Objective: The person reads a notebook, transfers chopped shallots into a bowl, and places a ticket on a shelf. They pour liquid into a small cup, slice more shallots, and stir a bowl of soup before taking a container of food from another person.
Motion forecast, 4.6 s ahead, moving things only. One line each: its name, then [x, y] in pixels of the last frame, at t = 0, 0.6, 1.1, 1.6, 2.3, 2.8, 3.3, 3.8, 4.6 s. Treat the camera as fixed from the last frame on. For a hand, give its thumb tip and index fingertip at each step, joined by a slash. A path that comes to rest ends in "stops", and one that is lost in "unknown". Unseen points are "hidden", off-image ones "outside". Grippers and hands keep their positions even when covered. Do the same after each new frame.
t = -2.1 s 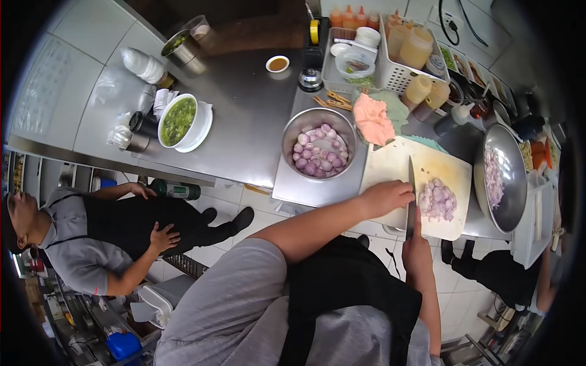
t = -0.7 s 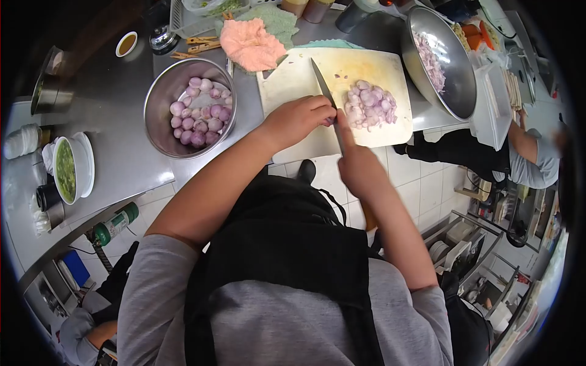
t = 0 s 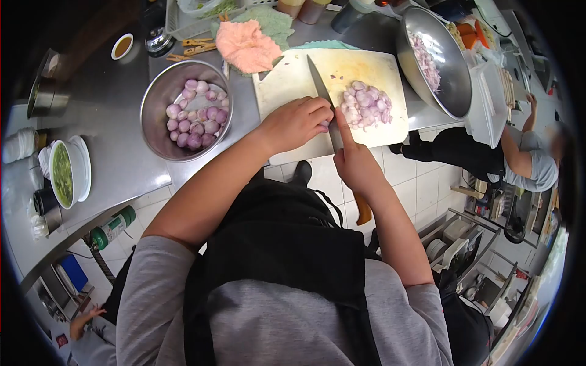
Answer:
knife with orange handle: [335, 131] [334, 133] [345, 147] [343, 150] [334, 136] [331, 134] [337, 144] [327, 130] [325, 127]
left hand: [327, 125]/[330, 116] [322, 125]/[326, 119] [317, 124]/[326, 120] [317, 120]/[327, 116] stops
right hand: [339, 153]/[344, 107] [343, 172]/[344, 125] [361, 195]/[357, 149] [357, 197]/[355, 153] [350, 184]/[347, 141] [345, 182]/[342, 139] [350, 188]/[348, 145] [341, 176]/[338, 132] [340, 174]/[337, 131]

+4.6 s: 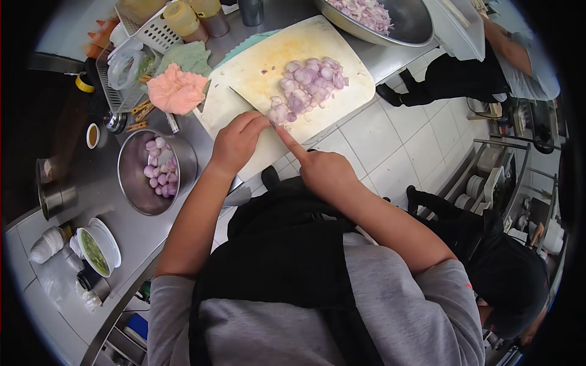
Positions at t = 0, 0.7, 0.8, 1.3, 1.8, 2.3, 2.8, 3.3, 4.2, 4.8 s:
knife with orange handle: [273, 126] [284, 113] [291, 90] [289, 69] stops
squeeze bottle of brown sauce: [211, 16] [211, 16] [211, 16] [211, 16] outside [63, 194] [89, 248] [77, 218] [207, 10] [207, 10]
left hand: [259, 126]/[266, 119] [188, 191]/[184, 186] [179, 203]/[175, 200] [159, 225]/[154, 225] [140, 277]/[134, 280] [99, 282]/[98, 270] [73, 264]/[82, 251] [94, 247]/[94, 241] [104, 273]/[105, 266] [101, 273]/[99, 257]
right hand: [310, 164]/[284, 125] [310, 129]/[284, 94] [313, 105]/[289, 70] [236, 40]/[221, 8] [193, 13]/outside [67, 211]/[52, 197] [88, 257]/[79, 248] [72, 234]/[67, 204] [149, 107]/[130, 83] [195, 254]/[187, 248]

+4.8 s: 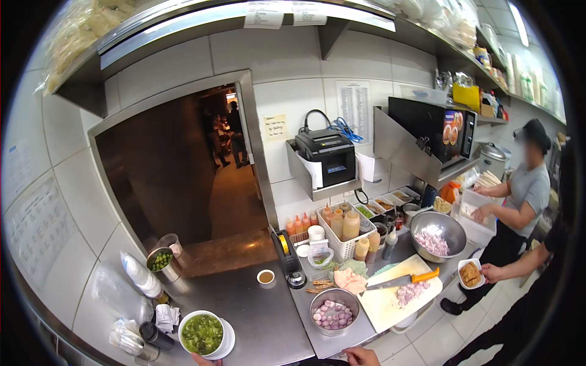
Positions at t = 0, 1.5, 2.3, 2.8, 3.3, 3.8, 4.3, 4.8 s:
white dish of fried food: [471, 274] [471, 274] [471, 274] [483, 268] [335, 328] [153, 342] [142, 356] [146, 358]
wooden clothespin: hidden [394, 328] outside outside [345, 363] [238, 340] [237, 339] [234, 336]
left hand: [198, 346]/[200, 338] [447, 257]/[446, 267] [463, 261]/[454, 270] [460, 287]/[455, 278] [326, 333]/[327, 317] [133, 354]/[132, 341] outside/[130, 359] outside/[135, 361]
right hand: [347, 355]/[344, 350] [404, 319]/[392, 321] outside outside [354, 361]/[353, 362] [239, 333]/[246, 334] [238, 330]/[240, 333] [233, 327]/[240, 325]

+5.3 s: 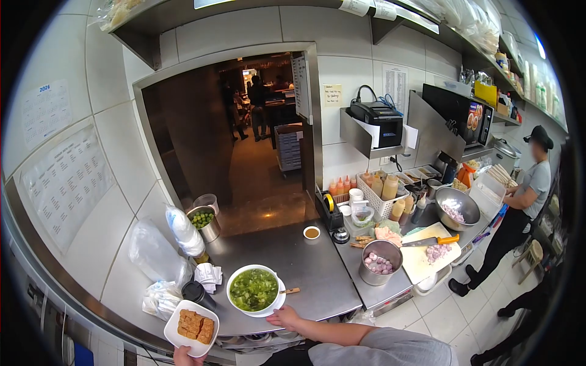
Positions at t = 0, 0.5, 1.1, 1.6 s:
white bowl of green soup on a saucer: [255, 290] [250, 276] [248, 252] [263, 247]
white dish of fried food: [193, 328] [196, 334] [201, 332] [254, 307]
wooden clothespin: [292, 291] [286, 280] [280, 257] [292, 249]
left hand: [189, 346]/[189, 337] [193, 352]/[191, 340] [198, 352]/[197, 342] [241, 328]/[240, 322]
right hand: [274, 308]/[272, 306] [264, 295]/[263, 289] [261, 271]/[259, 267] [311, 269]/[307, 267]

